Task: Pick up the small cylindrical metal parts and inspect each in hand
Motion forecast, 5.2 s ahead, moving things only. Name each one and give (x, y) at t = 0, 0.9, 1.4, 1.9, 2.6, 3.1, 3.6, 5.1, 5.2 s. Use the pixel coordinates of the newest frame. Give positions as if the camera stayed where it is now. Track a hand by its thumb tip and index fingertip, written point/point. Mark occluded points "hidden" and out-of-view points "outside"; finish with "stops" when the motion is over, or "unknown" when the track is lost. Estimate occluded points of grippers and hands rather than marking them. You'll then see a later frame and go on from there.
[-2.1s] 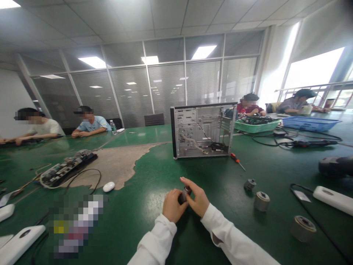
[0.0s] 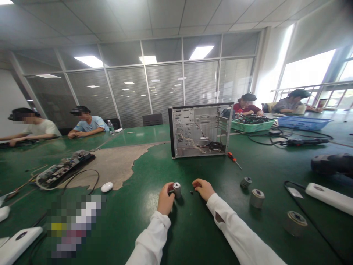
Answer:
silver metal cylinder: (177, 190) (181, 193) (227, 218) (271, 213) stops
silver metal cylinder: (296, 224) (296, 224) (296, 224) (296, 224) (296, 224) (296, 224) (296, 224) (233, 221) (205, 206)
left hand: (172, 195)/(175, 184) (174, 197)/(179, 187) (174, 195)/(177, 186) (173, 195)/(176, 186) (165, 206)/(168, 200) unknown
right hand: (198, 188)/(192, 185) (183, 200)/(176, 187) (221, 214)/(215, 203) (230, 213)/(219, 200) (199, 196)/(194, 198) (200, 197)/(194, 198) (239, 190)/(239, 185) (233, 224)/(226, 204) (204, 211)/(198, 193)

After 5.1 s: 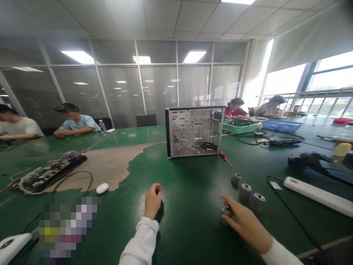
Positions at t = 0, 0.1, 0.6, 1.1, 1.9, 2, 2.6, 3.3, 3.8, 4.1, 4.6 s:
silver metal cylinder: (227, 211) (202, 200) (170, 185) (170, 184) (170, 185) (172, 187) (174, 184) (174, 183) (169, 183) stops
left hand: (160, 192)/(161, 187) (160, 192)/(161, 187) (167, 188)/(166, 177) (172, 188)/(172, 178) (167, 183)/(167, 183) (168, 184)/(170, 184) (172, 184)/(175, 185) (171, 183)/(174, 183) (162, 180)/(172, 181) stops
right hand: (227, 215)/(220, 197) (201, 205)/(195, 189) (180, 191)/(177, 178) (180, 188)/(177, 178) (174, 191)/(174, 179) (176, 188)/(173, 179) (177, 184)/(175, 181) (181, 179)/(175, 181) stops

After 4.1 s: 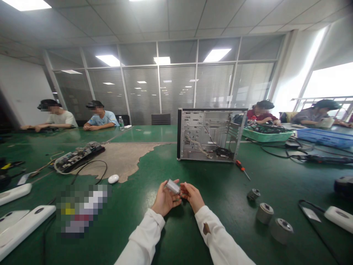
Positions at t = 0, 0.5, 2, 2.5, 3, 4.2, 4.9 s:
left hand: (167, 181)/(178, 181) (169, 182)/(177, 180) (183, 198)/(177, 178) (177, 186)/(173, 180) (181, 194)/(173, 177) (183, 198)/(183, 187) (179, 192)/(180, 185)
right hand: (186, 183)/(181, 185) (185, 184)/(181, 186) (184, 186)/(181, 185) (185, 184)/(181, 186) (185, 184)/(183, 183) (182, 191)/(181, 182) (188, 184)/(185, 183)

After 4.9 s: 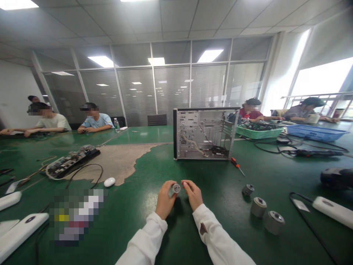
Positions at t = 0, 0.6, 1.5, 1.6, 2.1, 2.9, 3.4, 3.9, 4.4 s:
silver metal cylinder: (175, 190) (177, 192) (176, 191) (175, 191) (172, 188) (171, 188) (171, 188) (173, 191) (185, 202)
left hand: (176, 192)/(177, 185) (178, 197)/(180, 189) (178, 197)/(179, 188) (178, 197)/(179, 188) (175, 194)/(174, 185) (169, 196)/(172, 184) (168, 196)/(172, 185) (169, 194)/(174, 186) (174, 192)/(174, 186)
right hand: (185, 183)/(182, 182) (183, 189)/(180, 186) (182, 189)/(180, 188) (182, 188)/(181, 187) (189, 190)/(188, 190) (203, 182)/(201, 180) (203, 182)/(202, 179) (182, 195)/(179, 183) (186, 209)/(182, 199)

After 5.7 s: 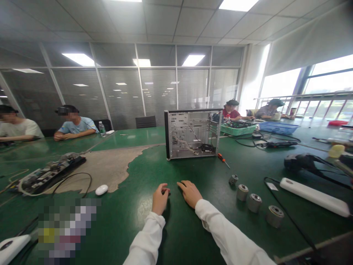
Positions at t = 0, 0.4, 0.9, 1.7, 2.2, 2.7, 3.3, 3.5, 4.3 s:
silver metal cylinder: (254, 203) (254, 203) (254, 203) (254, 203) (254, 203) (253, 202) (203, 203) (174, 192) (166, 188)
right hand: (185, 191)/(177, 184) (200, 205)/(193, 209) (276, 208)/(275, 204) (273, 213)/(275, 210) (260, 210)/(257, 200) (254, 202)/(254, 196) (205, 207)/(200, 194) (176, 198)/(172, 183) (178, 190)/(175, 180)

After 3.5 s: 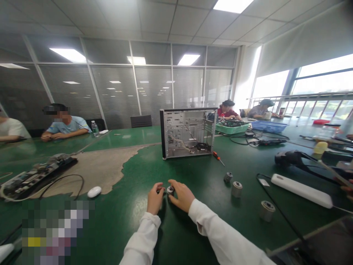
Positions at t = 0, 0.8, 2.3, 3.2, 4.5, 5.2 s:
silver metal cylinder: (170, 191) (163, 188) (160, 188) (162, 185) (164, 186) (168, 186)
left hand: (164, 189)/(164, 184) (166, 190)/(163, 181) (159, 185)/(163, 185) (159, 185)/(157, 182) (166, 190)/(163, 179) (171, 190)/(167, 178)
right hand: (173, 198)/(168, 183) (175, 189)/(171, 179) (170, 191)/(169, 181) (171, 190)/(171, 181) (169, 193)/(167, 183) (173, 184)/(175, 184)

